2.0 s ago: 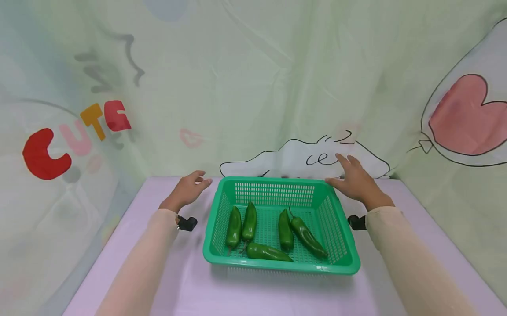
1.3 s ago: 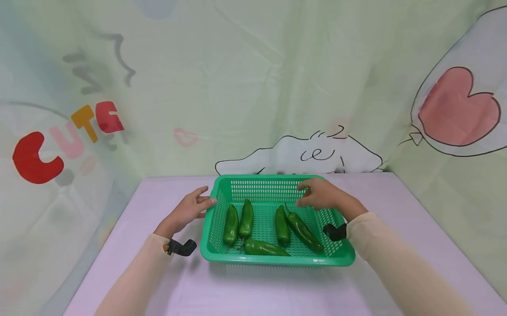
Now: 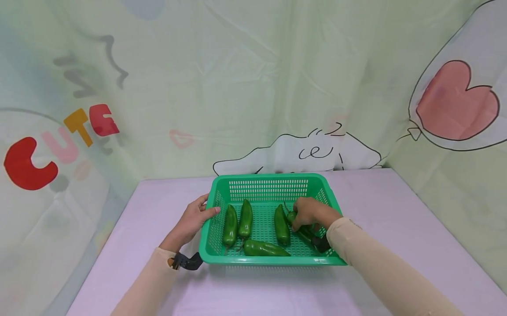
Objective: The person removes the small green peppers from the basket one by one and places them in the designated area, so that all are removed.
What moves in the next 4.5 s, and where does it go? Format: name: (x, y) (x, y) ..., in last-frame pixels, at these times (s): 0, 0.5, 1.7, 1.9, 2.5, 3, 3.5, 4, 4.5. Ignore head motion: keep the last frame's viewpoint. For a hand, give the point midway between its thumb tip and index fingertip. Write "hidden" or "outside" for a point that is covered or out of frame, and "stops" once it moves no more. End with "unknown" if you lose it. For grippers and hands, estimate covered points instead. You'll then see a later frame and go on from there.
green pepper: (304, 231) (304, 228) (319, 194) (327, 187) (342, 189) (346, 197) (346, 205) (346, 210) (345, 212)
right hand: (305, 220) (306, 218) (323, 178) (333, 172) (349, 177) (352, 185) (351, 193) (352, 199) (350, 202)

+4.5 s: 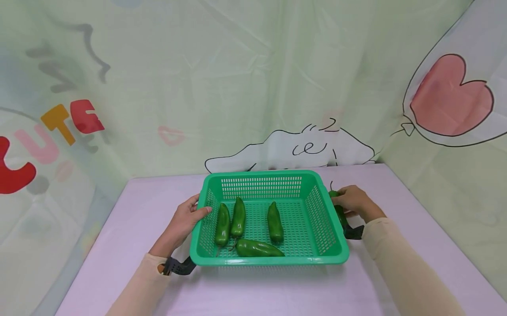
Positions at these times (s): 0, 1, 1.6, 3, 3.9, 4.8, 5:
green pepper: (275, 223) (275, 223) (275, 223) (275, 224) (274, 224) (272, 213) (274, 210)
right hand: (344, 199) (347, 176) (328, 166) (282, 209) (281, 219) (280, 209) (282, 206)

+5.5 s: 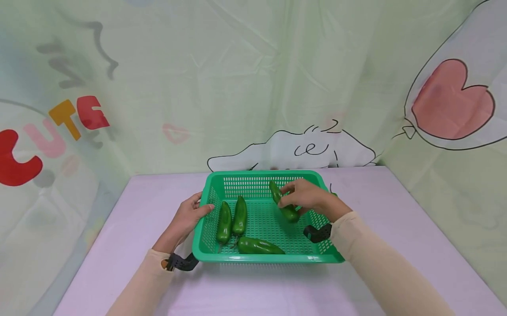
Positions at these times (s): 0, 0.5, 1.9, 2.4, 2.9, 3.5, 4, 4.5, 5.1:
green pepper: (283, 203) (293, 197) (320, 186) (332, 186) (338, 187) (344, 193) (349, 197) (350, 202) (350, 206)
right hand: (290, 198) (300, 192) (327, 182) (338, 180) (347, 182) (353, 187) (358, 193) (359, 198) (359, 201)

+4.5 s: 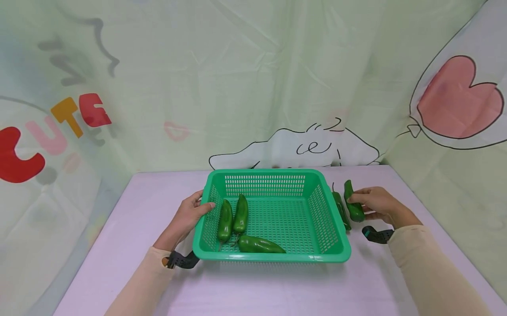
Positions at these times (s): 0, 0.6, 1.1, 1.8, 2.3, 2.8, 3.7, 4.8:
right hand: (362, 197) (362, 200) (363, 202) (364, 202) (363, 185) (335, 168) (274, 211) (265, 242)

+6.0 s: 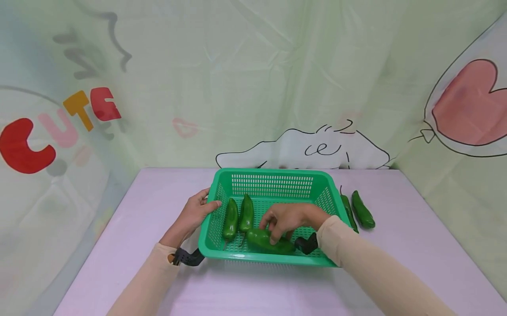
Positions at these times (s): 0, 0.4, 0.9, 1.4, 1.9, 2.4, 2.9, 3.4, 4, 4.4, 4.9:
green pepper: (269, 242) (272, 233) (276, 225) (286, 216) (300, 205) (311, 198) (326, 192) (343, 188) (360, 188) (368, 188) (375, 193)
right hand: (276, 236) (280, 229) (285, 221) (296, 213) (309, 200) (321, 192) (337, 185) (353, 182) (370, 181) (377, 183) (387, 189)

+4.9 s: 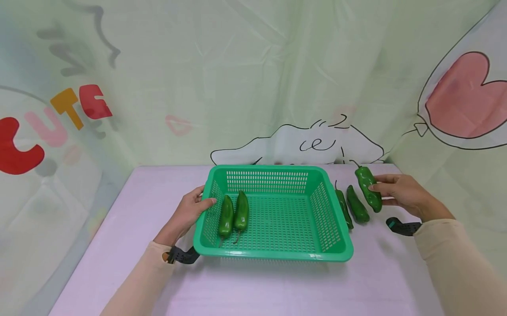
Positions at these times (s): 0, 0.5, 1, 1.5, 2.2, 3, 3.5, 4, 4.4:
green pepper: (369, 188) (371, 193) (371, 198) stops
right hand: (381, 183) (384, 189) (384, 194) (383, 197) (382, 196) (373, 163) (325, 152) (280, 175) (262, 191)

